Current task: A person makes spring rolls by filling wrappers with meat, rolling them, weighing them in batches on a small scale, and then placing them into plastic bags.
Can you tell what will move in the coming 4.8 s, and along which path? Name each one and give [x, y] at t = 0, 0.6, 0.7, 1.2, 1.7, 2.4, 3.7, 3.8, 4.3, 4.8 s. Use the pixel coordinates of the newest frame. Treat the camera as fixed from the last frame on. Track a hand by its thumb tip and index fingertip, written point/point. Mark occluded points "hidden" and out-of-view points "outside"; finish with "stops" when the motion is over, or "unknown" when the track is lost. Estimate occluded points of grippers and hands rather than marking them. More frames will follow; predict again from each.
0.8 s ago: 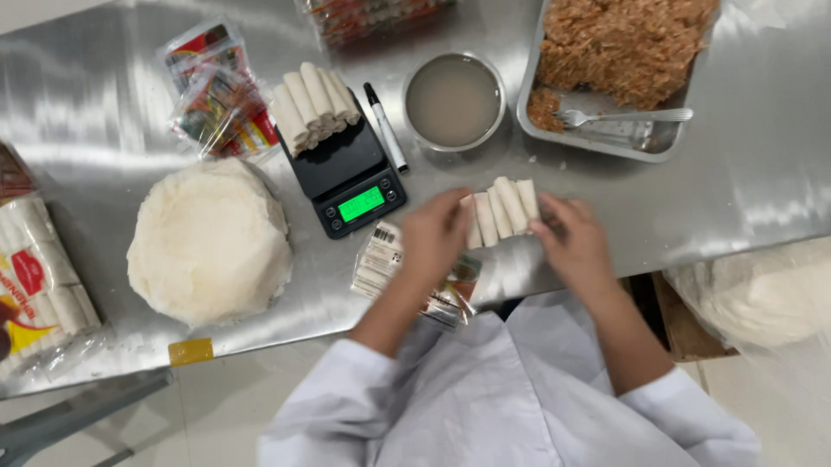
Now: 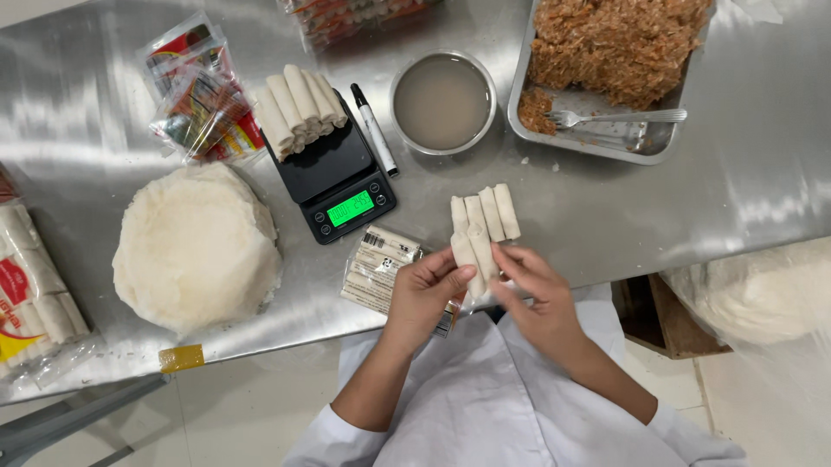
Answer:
bunch of white spring rolls: [475, 258] [441, 253] [447, 255] [469, 253] [433, 256] [404, 248] [475, 380] [479, 384] [488, 299] [438, 301]
clear printed plastic bag with spring rolls: [397, 278] [397, 278] [397, 278] [397, 278] [397, 278] [397, 278] [397, 278] [397, 278] [406, 284] [412, 287]
left hand: [476, 271]/[469, 244] [463, 229]/[470, 221] [471, 231]/[471, 219] [503, 245]/[496, 239] [453, 236]/[453, 226] [443, 242]/[435, 236] [461, 403]/[485, 397] [466, 406]/[487, 402] [388, 276]/[389, 241] [393, 281]/[386, 245]
right hand: [482, 291]/[495, 246] [523, 224]/[526, 196] [518, 227]/[530, 198] [497, 270]/[499, 236] [499, 227]/[503, 201] [481, 243]/[488, 223] [494, 394]/[469, 339] [501, 400]/[469, 345] [502, 329]/[502, 269] [456, 332]/[462, 272]

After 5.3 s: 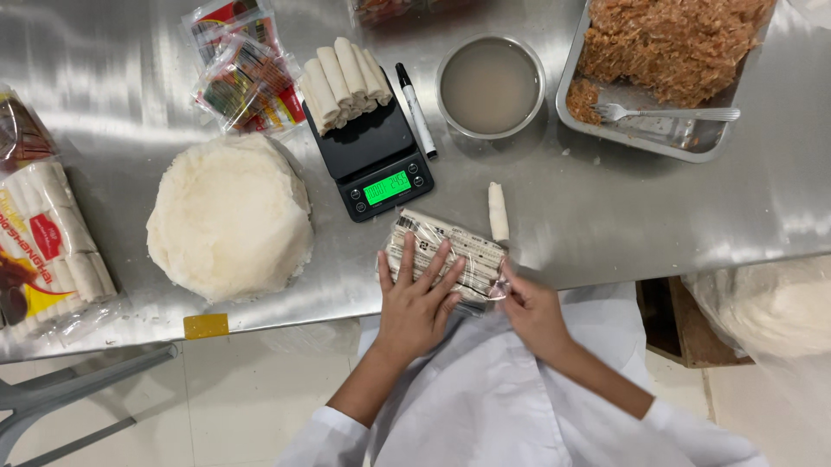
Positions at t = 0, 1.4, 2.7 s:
bunch of white spring rolls: [475, 270] [503, 238] [510, 273]
single white spring roll: [497, 211] [506, 288] hidden
clear printed plastic bag with spring rolls: [445, 259] [486, 226] [494, 256]
left hand: [461, 294]/[465, 257] [504, 302]/[504, 300] [513, 342]/[513, 302]
right hand: [494, 291]/[501, 258] [513, 301]/[504, 280] [533, 329]/[527, 316]

